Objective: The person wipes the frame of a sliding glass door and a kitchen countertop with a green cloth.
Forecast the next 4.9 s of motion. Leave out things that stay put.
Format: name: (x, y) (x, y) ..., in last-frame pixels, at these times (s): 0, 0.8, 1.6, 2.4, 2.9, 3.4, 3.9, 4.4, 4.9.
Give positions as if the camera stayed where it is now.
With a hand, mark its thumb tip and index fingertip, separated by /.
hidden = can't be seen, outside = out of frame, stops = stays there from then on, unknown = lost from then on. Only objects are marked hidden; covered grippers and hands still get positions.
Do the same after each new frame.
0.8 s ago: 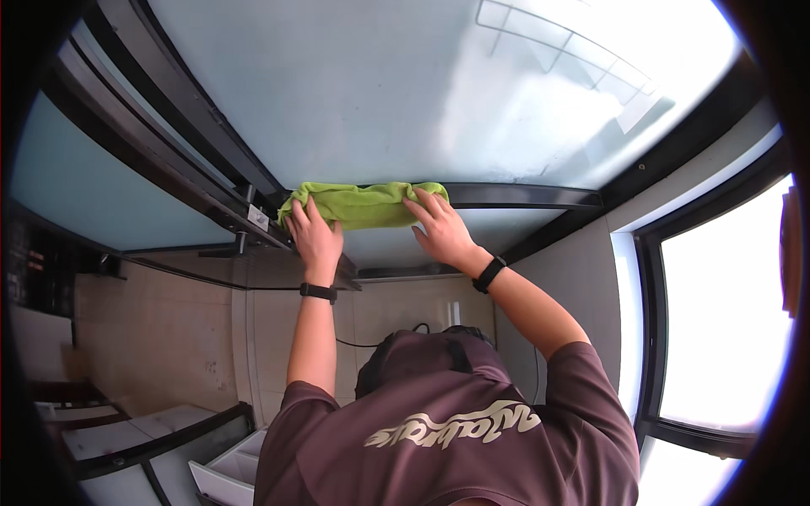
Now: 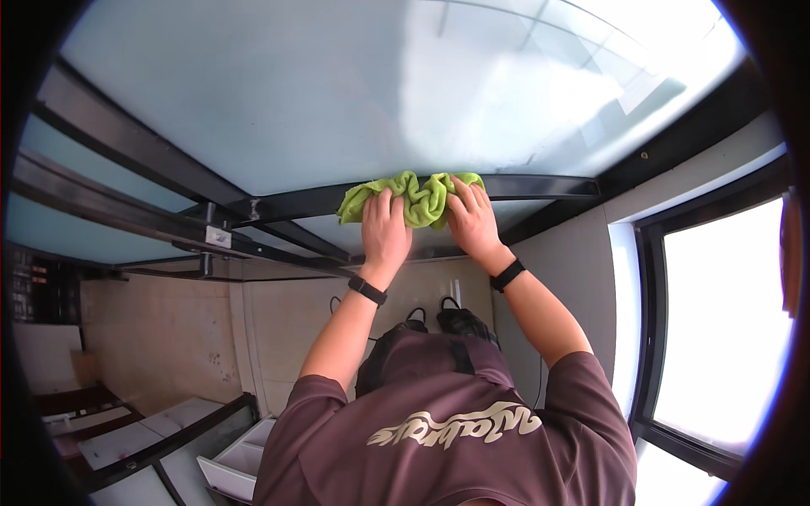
green cloth: (415, 199) (525, 193) (506, 194) (426, 200) (381, 202) (350, 203) (343, 205) (360, 209) (378, 207)
left hand: (403, 216)/(400, 194) (503, 218)/(509, 193) (472, 201)/(483, 185) (392, 211)/(399, 190) (339, 217)/(337, 193) (313, 223)/(302, 199) (308, 222)/(295, 198) (337, 221)/(324, 195) (356, 216)/(349, 193)
right hand: (452, 207)/(449, 192) (572, 200)/(572, 180) (550, 199)/(550, 180) (476, 201)/(472, 186) (439, 203)/(430, 189) (412, 204)/(402, 191) (403, 203)/(393, 192) (407, 206)/(392, 193) (421, 209)/(405, 194)

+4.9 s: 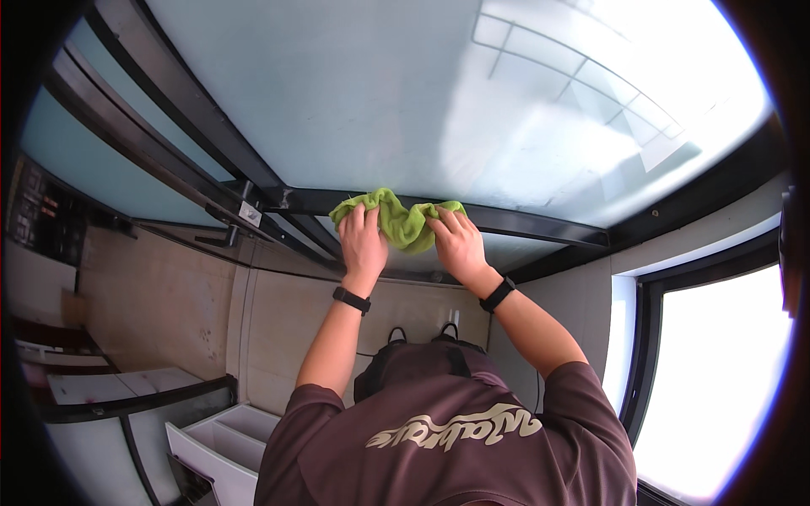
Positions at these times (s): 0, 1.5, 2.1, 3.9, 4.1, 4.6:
green cloth: (401, 220) (464, 228) (396, 241) (272, 239) (271, 241) (257, 248)
left hand: (379, 225)/(376, 202) (436, 236)/(443, 214) (336, 261)/(331, 246) (243, 245)/(224, 225) (243, 242)/(224, 224) (237, 230)/(224, 218)
right hand: (441, 230)/(429, 213) (494, 230)/(496, 223) (464, 230)/(468, 215) (338, 241)/(334, 227) (328, 241)/(326, 229) (293, 242)/(282, 241)

